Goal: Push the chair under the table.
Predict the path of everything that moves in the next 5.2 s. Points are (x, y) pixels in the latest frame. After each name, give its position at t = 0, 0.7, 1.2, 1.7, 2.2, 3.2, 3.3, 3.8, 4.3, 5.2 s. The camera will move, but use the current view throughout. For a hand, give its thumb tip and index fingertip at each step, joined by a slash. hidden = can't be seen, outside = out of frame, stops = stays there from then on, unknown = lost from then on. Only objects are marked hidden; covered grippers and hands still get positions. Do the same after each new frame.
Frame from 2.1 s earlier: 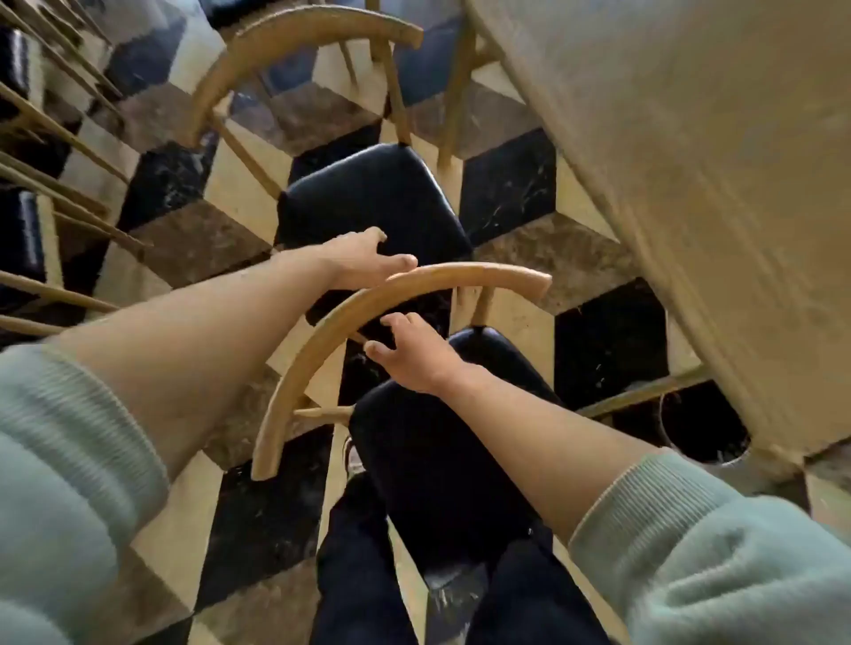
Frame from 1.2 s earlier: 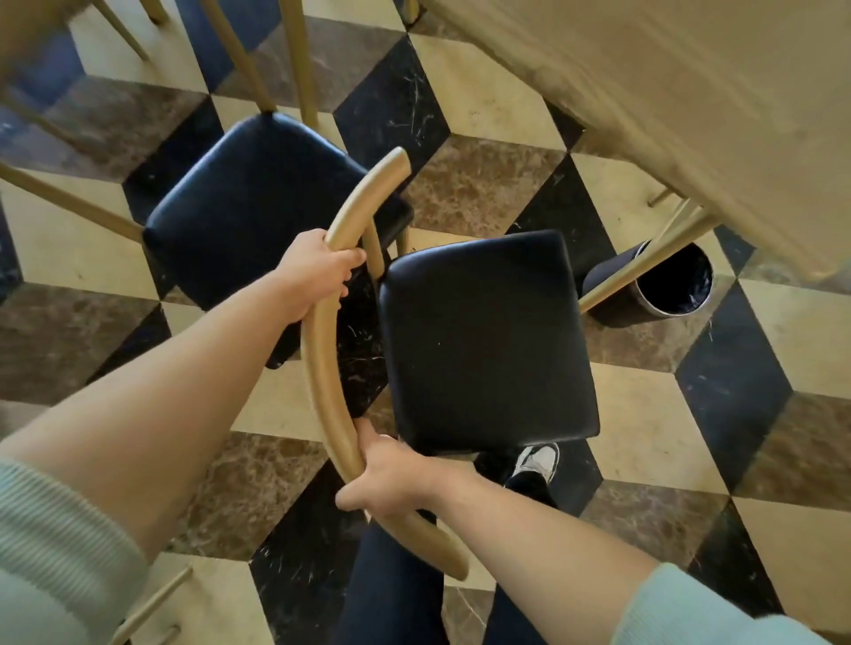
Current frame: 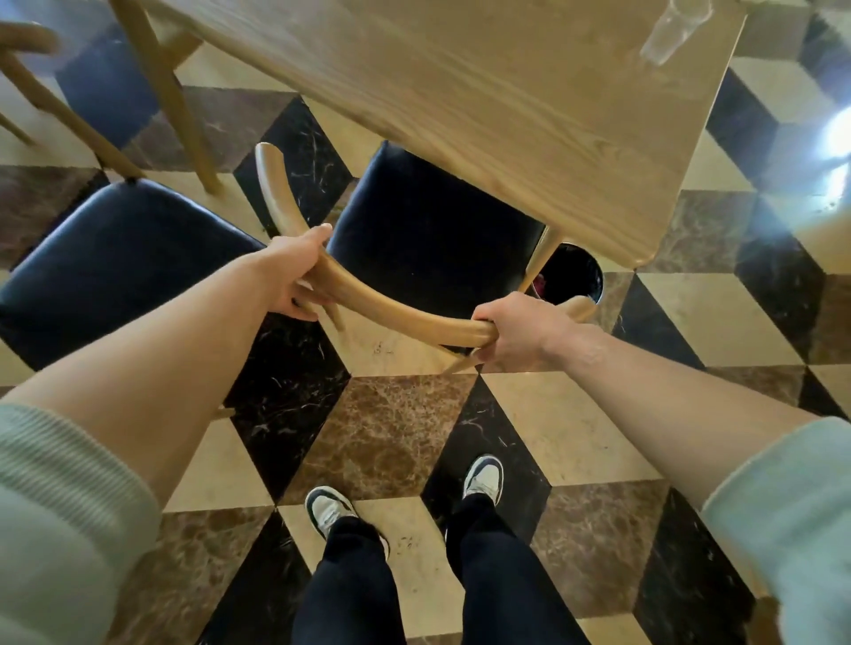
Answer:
wooden chair with black seat: (425, 253) (428, 241) (445, 239) (445, 239) (445, 239) (445, 239) (445, 239) hidden hidden hidden
wooden chair with black seat: (106, 253) (106, 253) (106, 253) (94, 274) (133, 272) (224, 133) (224, 131) (390, 223) stops
left hand: (332, 230)/(319, 260) (315, 204)/(304, 220) (263, 195)/(268, 229) outside outside outside outside outside outside outside
right hand: (478, 358)/(475, 341) (448, 322)/(441, 301) (389, 295)/(412, 248) (62, 166)/(65, 175) outside (151, 120)/(132, 100) (124, 112)/(118, 86) outside outside outside

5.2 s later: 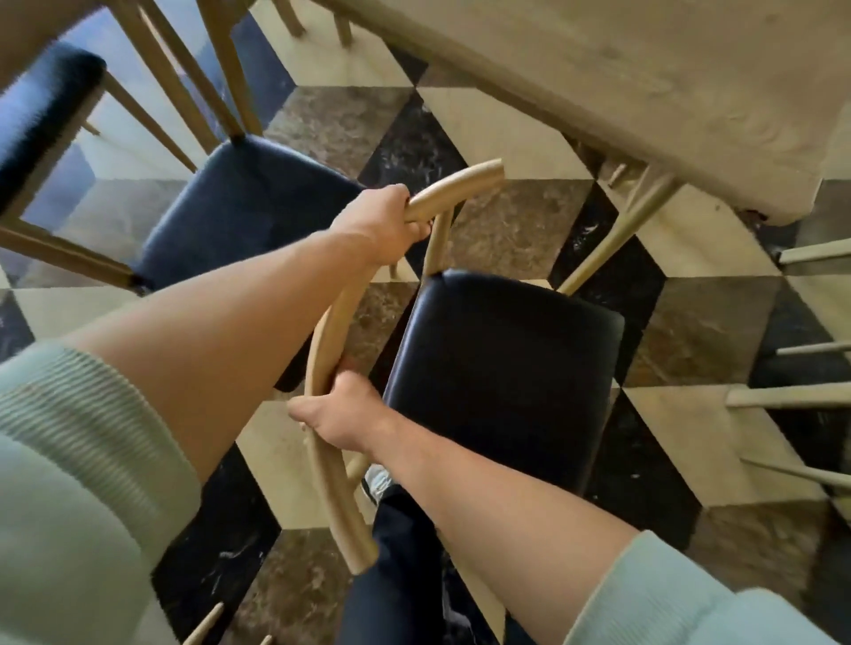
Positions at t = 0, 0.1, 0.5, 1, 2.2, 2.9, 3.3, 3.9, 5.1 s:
wooden chair with black seat: (472, 372) (458, 360) (452, 303) (441, 249) (510, 208) (479, 172) stops
wooden chair with black seat: (226, 206) (226, 206) (226, 206) (226, 206) (226, 206) (218, 252) (225, 235) (227, 166) (293, 90)
left hand: (425, 220)/(416, 215) (387, 217)/(377, 213) (320, 210)/(297, 209) (312, 193)/(287, 207) (400, 122)/(389, 181) outside outside outside outside
right hand: (281, 403)/(311, 392) (275, 417)/(306, 391) (336, 431)/(318, 397) (423, 372)/(401, 352) (497, 230)/(484, 211) (75, 101)/(79, 107) outside outside outside

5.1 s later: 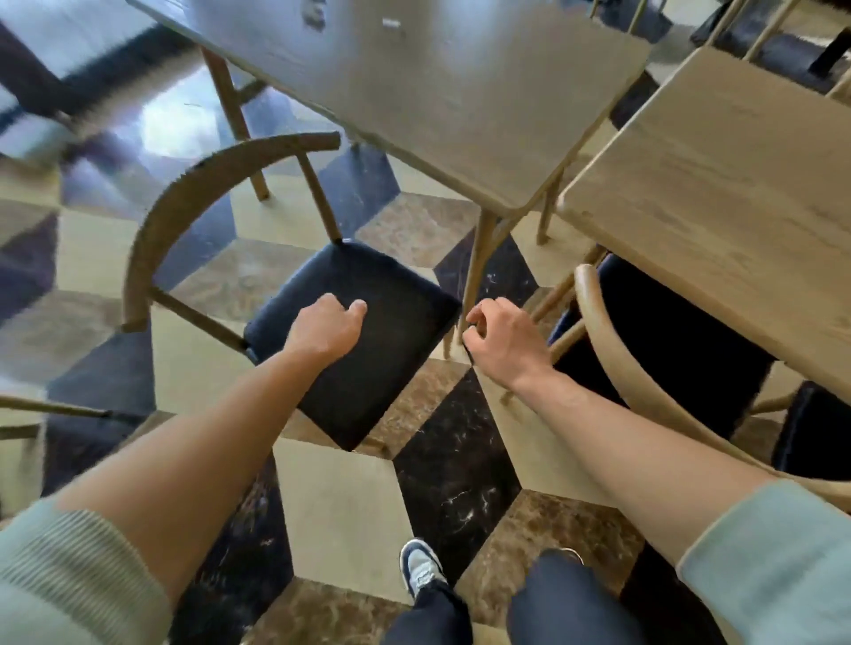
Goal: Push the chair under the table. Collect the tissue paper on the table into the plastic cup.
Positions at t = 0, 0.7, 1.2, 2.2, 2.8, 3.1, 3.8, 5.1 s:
wooden chair with black seat: (312, 306) (336, 319) (322, 312) (333, 192) (319, 163) stops
left hand: (359, 298)/(344, 321) (220, 159)/(213, 132) (258, 150)/(245, 146) (249, 133)/(244, 166) (217, 102)/(213, 147) (107, 39)/(114, 73) outside outside
right hand: (466, 327)/(468, 323) (198, 231)/(216, 236) (114, 219)/(142, 238) (289, 206)/(305, 208) (241, 158)/(265, 165) (141, 44)/(147, 50) outside outside

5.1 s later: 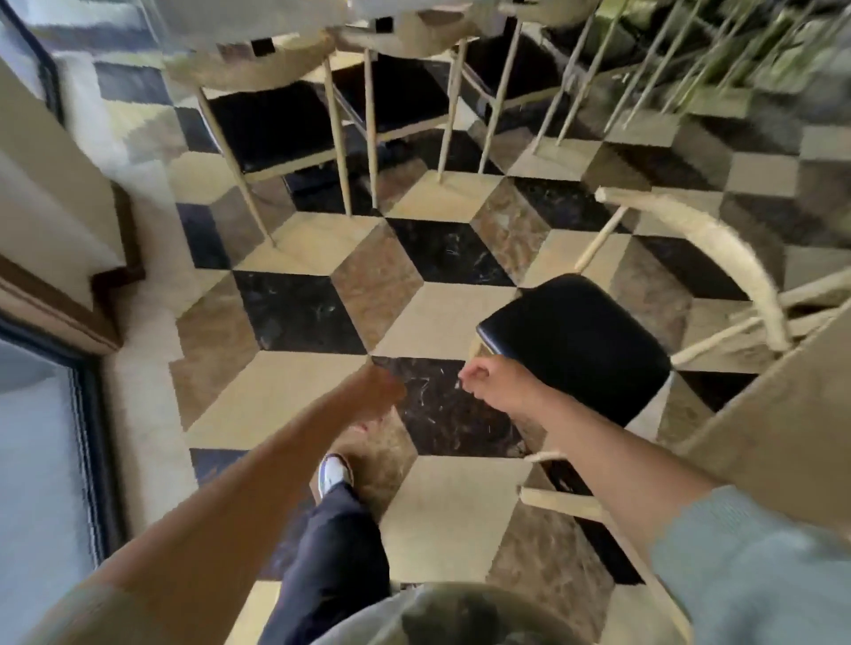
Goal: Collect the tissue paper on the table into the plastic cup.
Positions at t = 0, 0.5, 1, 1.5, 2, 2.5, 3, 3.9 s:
wooden chair with black seat: (605, 332) (605, 332) (605, 332) (608, 314) (644, 315) (689, 351) (667, 369) (721, 336)
left hand: (400, 395)/(403, 406) (476, 174)/(470, 186) (657, 141)/(640, 149) (765, 266)/(764, 282) (765, 257)/(772, 268) (772, 268)/(761, 271) (742, 291)/(715, 273) outside
right hand: (462, 384)/(458, 386) (547, 210)/(542, 211) (666, 179)/(661, 193) (668, 214)/(672, 238) (663, 202)/(681, 227) (677, 280)/(678, 280) (652, 310)/(658, 324) outside

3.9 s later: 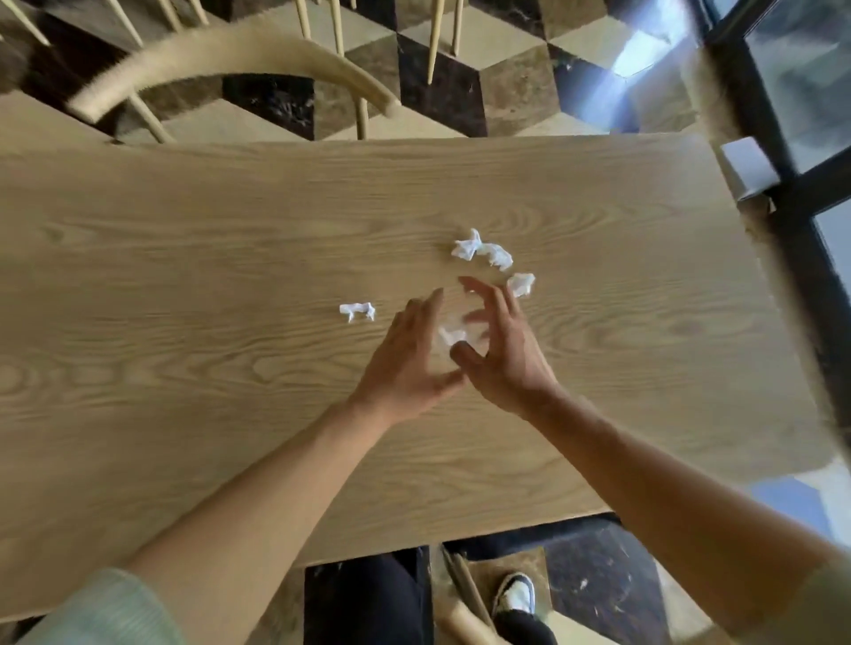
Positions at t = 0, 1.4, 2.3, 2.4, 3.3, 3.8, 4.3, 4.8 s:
clear plastic cup: (459, 326) (277, 332) (130, 636) outside outside outside outside outside
bunch of crumpled white tissues: (495, 259) hidden (150, 623) outside outside outside outside outside
small twisted white tissue: (356, 311) (343, 325) outside outside hidden hidden hidden hidden
left hand: (470, 370)/(442, 301) (296, 348)/(273, 320) outside/(142, 644) outside outside outside outside outside
right hand: (458, 348)/(461, 279) (342, 330)/(340, 321) outside outside outside outside outside outside

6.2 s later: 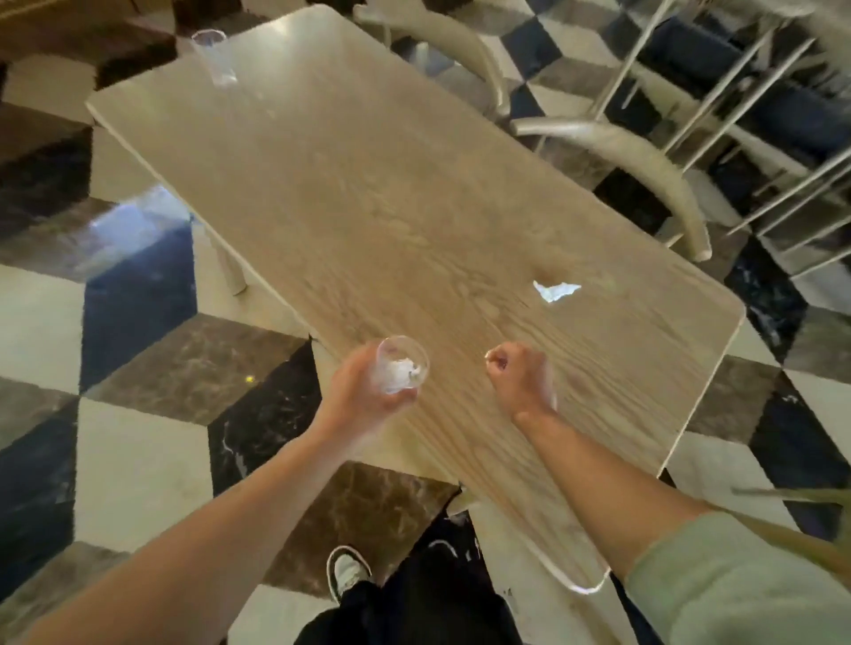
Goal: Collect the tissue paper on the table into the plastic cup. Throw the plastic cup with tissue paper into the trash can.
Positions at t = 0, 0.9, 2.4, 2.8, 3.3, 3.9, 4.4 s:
clear plastic cup: (400, 366) (192, 112) outside outside outside outside outside
clear plastic cup: (214, 57) (214, 57) outside outside outside outside outside
bunch of crumpled white tissues: (398, 375) hidden outside hidden hidden hidden outside
long crumpled white tissue: (556, 290) (190, 96) hidden hidden hidden hidden hidden
left hand: (419, 387)/(405, 350) (199, 124)/(198, 113) outside outside outside outside outside
right hand: (495, 367)/(488, 364) (164, 85)/(166, 86) outside outside outside outside outside

